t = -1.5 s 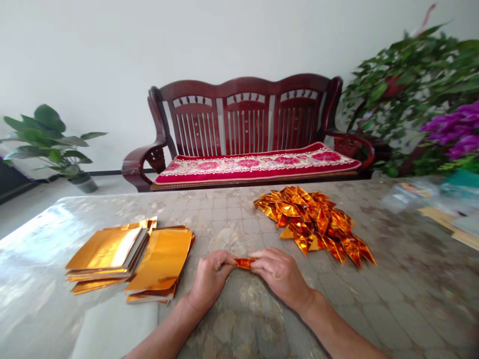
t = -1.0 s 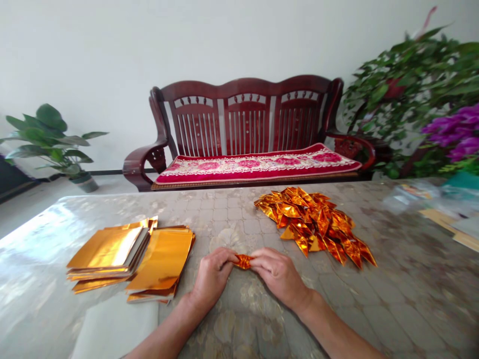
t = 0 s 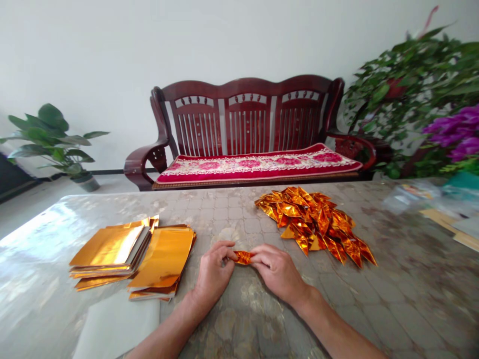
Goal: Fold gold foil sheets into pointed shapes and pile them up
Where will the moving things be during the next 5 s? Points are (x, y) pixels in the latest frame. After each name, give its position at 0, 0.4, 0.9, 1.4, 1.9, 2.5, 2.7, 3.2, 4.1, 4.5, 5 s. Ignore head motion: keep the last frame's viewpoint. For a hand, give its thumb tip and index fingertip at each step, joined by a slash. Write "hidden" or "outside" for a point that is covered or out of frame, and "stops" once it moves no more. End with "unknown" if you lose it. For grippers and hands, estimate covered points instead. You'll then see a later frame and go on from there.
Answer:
folded pointed gold foil ingot: (243, 258) (243, 254) (244, 255) (244, 249) (268, 230) (317, 217) (314, 217) (325, 211) (337, 213) (334, 204) (332, 200)
left hand: (228, 260)/(237, 260) (227, 256)/(234, 257) (227, 256)/(235, 258) (226, 256)/(232, 247) (222, 249)/(221, 234) (227, 248)/(226, 239) (226, 248)/(227, 240) (227, 248)/(229, 244) (228, 249)/(230, 249) stops
right hand: (254, 259)/(247, 264) (259, 264)/(245, 250) (262, 256)/(250, 247) (263, 252)/(254, 249) (285, 236)/(278, 232) (333, 222)/(329, 217) (329, 223)/(325, 218) (341, 220)/(337, 215) (354, 223)/(349, 217) (354, 213)/(347, 208) (347, 207)/(342, 202)

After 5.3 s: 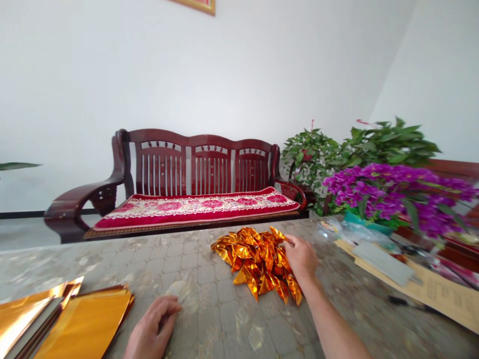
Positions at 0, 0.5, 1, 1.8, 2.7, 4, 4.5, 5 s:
gold foil sheet with white back: outside outside outside outside outside outside outside (167, 349)
left hand: (175, 311)/(178, 314) (175, 312)/(179, 314) (174, 312)/(179, 314) (178, 321)/(187, 319) outside/(85, 352) outside outside (165, 331)/(159, 336)
right hand: (288, 241)/(285, 236) (278, 260)/(274, 254) (270, 274)/(265, 269) (259, 281)/(255, 276) outside outside outside/(158, 347) (191, 323)/(199, 333)

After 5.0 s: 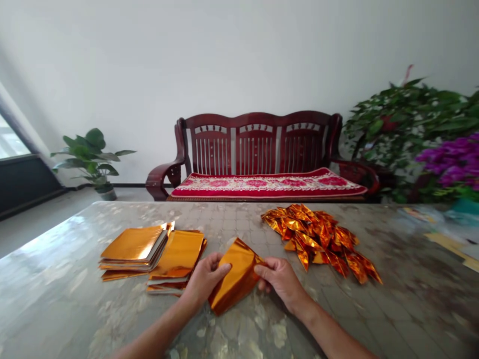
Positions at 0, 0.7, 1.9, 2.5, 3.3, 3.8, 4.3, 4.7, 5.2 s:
gold foil sheet with white back: (237, 276) (239, 284) (252, 251) (253, 249) (247, 256) (245, 259) stops
gold foil sheet: hidden hidden (192, 237) (175, 253) (169, 256) (164, 252) stops
left hand: (234, 264)/(228, 268) (229, 265)/(229, 268) (178, 225)/(170, 217) (164, 239)/(165, 223) (189, 259)/(200, 251) (234, 288)/(241, 273) (234, 276)/(234, 282) (237, 272)/(235, 278) (236, 275)/(231, 282)
right hand: (253, 265)/(257, 275) (259, 259)/(262, 270) (275, 244)/(277, 245) (270, 257)/(273, 259) (262, 271)/(260, 276) (260, 276)/(257, 282) (257, 276)/(259, 282) (260, 272)/(263, 278) (258, 272)/(266, 279)

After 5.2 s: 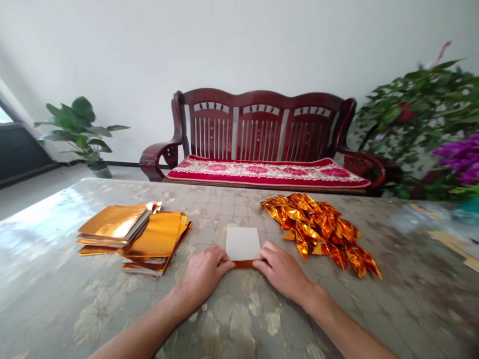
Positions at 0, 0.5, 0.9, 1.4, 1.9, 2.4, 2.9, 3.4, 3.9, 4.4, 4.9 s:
left hand: (231, 261)/(226, 268) (231, 259)/(225, 265) (230, 252)/(223, 261) (225, 256)/(225, 260) (230, 252)/(227, 262) (231, 252)/(225, 260) (231, 252)/(224, 259) (230, 254)/(224, 260) (231, 251)/(223, 259) (228, 249)/(223, 253) (237, 270)/(248, 259)
right hand: (254, 260)/(262, 266) (257, 259)/(263, 265) (257, 254)/(262, 260) (256, 253)/(261, 259) (256, 253)/(261, 261) (260, 252)/(264, 259) (261, 251)/(264, 258) (260, 251)/(264, 258) (260, 252)/(264, 258) (260, 252)/(263, 255) (262, 251)/(264, 249)

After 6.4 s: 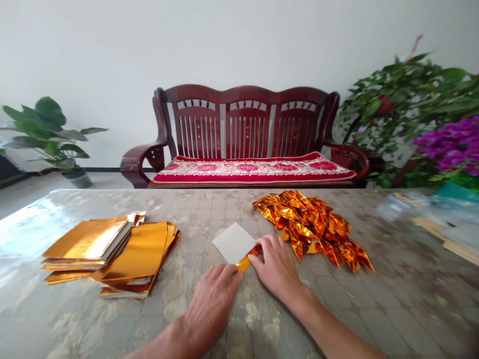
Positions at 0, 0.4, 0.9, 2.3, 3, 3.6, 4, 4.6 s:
gold foil sheet with white back: (237, 246) (236, 244) (227, 245) (242, 248) stops
left hand: (235, 287)/(246, 278) (237, 284)/(246, 280) (235, 275)/(243, 258) (230, 259)/(225, 268) (231, 260)/(222, 270) (230, 261)/(221, 269) (231, 261)/(221, 269) (230, 261)/(222, 260)
right hand: (253, 253)/(257, 246) (259, 248)/(259, 233) (252, 269)/(242, 253) (255, 258)/(251, 260) (257, 259)/(258, 263) (256, 258)/(258, 260) stops

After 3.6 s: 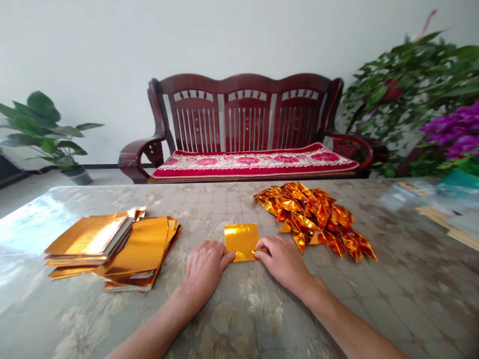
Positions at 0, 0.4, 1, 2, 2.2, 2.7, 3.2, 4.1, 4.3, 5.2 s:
left hand: (232, 253)/(223, 261) (232, 254)/(223, 261) (231, 254)/(224, 253) (232, 275)/(243, 263) (234, 275)/(243, 265) (223, 275)/(234, 264) (236, 274)/(240, 270) (224, 249)/(230, 251) (226, 251)/(228, 254) (237, 259)/(237, 265)
right hand: (258, 250)/(260, 252) (258, 250)/(259, 252) (258, 251)/(259, 251) (255, 248)/(256, 249) (248, 249)/(253, 246) (266, 242)/(267, 243) (261, 245)/(263, 244) (248, 258)/(248, 246) (256, 250)/(251, 244) (255, 261)/(253, 261)

